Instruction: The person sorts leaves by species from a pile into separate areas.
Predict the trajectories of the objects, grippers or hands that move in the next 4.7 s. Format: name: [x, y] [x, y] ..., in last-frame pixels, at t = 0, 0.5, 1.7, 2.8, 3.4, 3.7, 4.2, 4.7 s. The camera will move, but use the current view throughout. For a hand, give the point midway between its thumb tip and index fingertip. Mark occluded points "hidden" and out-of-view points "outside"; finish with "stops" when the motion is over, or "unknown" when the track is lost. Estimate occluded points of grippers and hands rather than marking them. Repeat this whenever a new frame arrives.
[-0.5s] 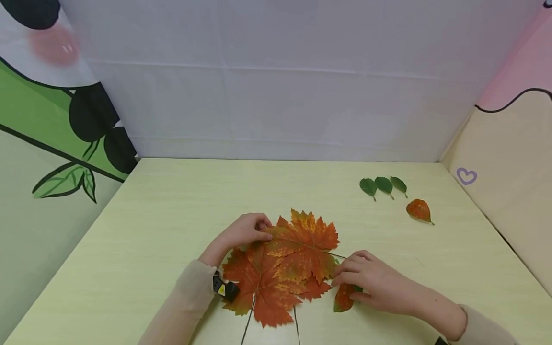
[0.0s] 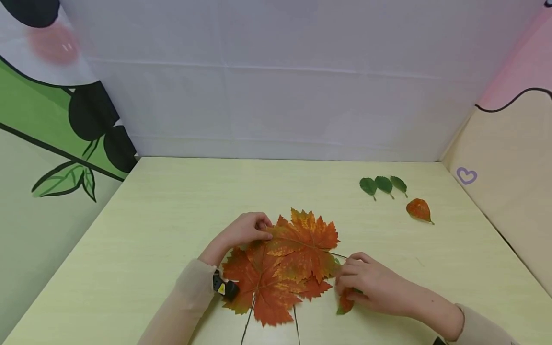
small orange oval leaf: [345, 302] [339, 303] [352, 248] [392, 220] [405, 214] stops
right hand: [331, 295] [332, 297] [350, 247] [389, 215] [400, 210] [401, 208] [402, 206] [406, 204]

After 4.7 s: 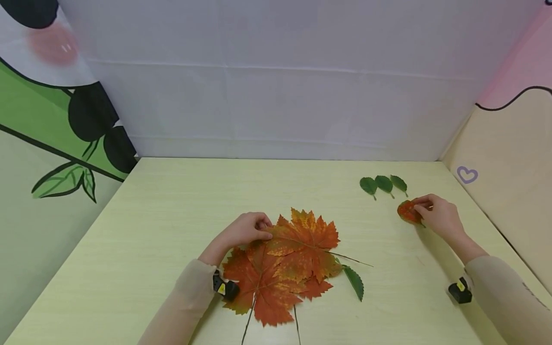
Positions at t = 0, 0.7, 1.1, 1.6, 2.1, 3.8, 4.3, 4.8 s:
small green serrated leaf: [354, 281] [354, 281] [354, 281] [354, 281] [354, 281] [354, 291] [347, 285] [339, 257]
right hand: [406, 204] [400, 208] [376, 226] [358, 251] [345, 275] [341, 284] [336, 279] [331, 254]

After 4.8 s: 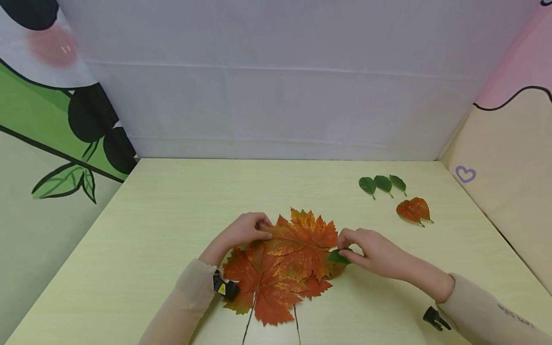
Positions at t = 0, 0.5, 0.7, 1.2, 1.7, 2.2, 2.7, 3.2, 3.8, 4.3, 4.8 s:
small green serrated leaf: [339, 257] [342, 241] [345, 233] [349, 213] [356, 200] [359, 192] [360, 188] [362, 174] [356, 173] [355, 185] [352, 179]
large orange-yellow maple leaf: [304, 243] [304, 243] [304, 243] [303, 243] [304, 243] [304, 243] [304, 243] [309, 233] [309, 233] [305, 243] [306, 240]
right hand: [330, 253] [329, 236] [331, 229] [339, 213] [347, 198] [352, 189] [353, 185] [354, 174] [351, 174] [351, 181] [354, 179]

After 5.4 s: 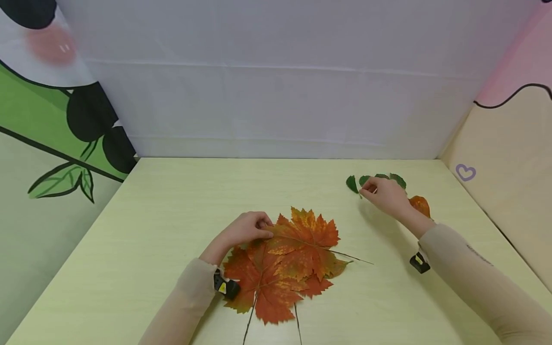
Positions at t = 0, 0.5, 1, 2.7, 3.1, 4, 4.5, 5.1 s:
small orange oval leaf: [338, 267] [338, 267] [338, 267] [338, 266] [347, 264] [362, 240] [373, 228] [384, 222]
right hand: [353, 192] [343, 219] [336, 255] [339, 262] [347, 259] [367, 238] [378, 228] [386, 224]

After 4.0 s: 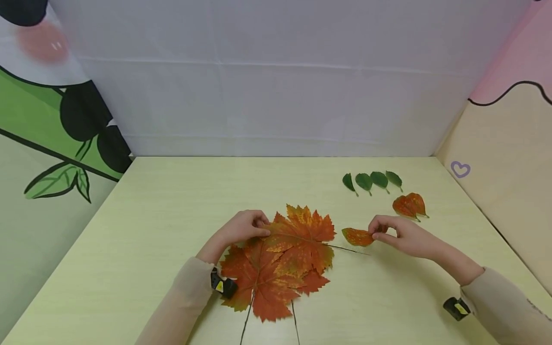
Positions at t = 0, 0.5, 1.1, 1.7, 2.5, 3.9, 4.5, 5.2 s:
small orange oval leaf: [358, 237] [369, 225] [380, 219] [388, 210] stops
left hand: [262, 229] [262, 229] [253, 231] [247, 243] [245, 245] [249, 248] stops
right hand: [363, 235] [374, 225] [382, 221] [388, 215] [389, 211] [284, 223] [278, 227] [274, 223]

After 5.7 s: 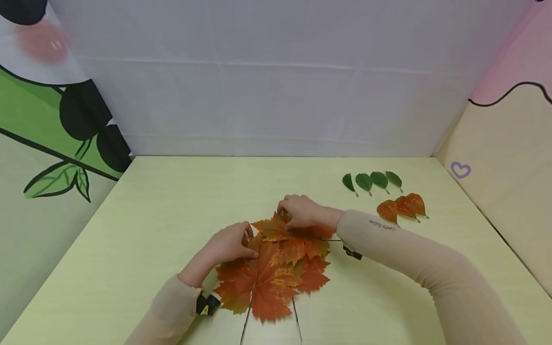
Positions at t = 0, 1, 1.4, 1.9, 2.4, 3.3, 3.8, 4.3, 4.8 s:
large orange-yellow maple leaf: [297, 236] [298, 225] [302, 215] [309, 197] [314, 184] [309, 183] [311, 192] stops
right hand: [273, 221] [282, 212] [287, 200] [296, 177] [303, 167] [306, 166] [310, 174] [312, 170] [314, 170]

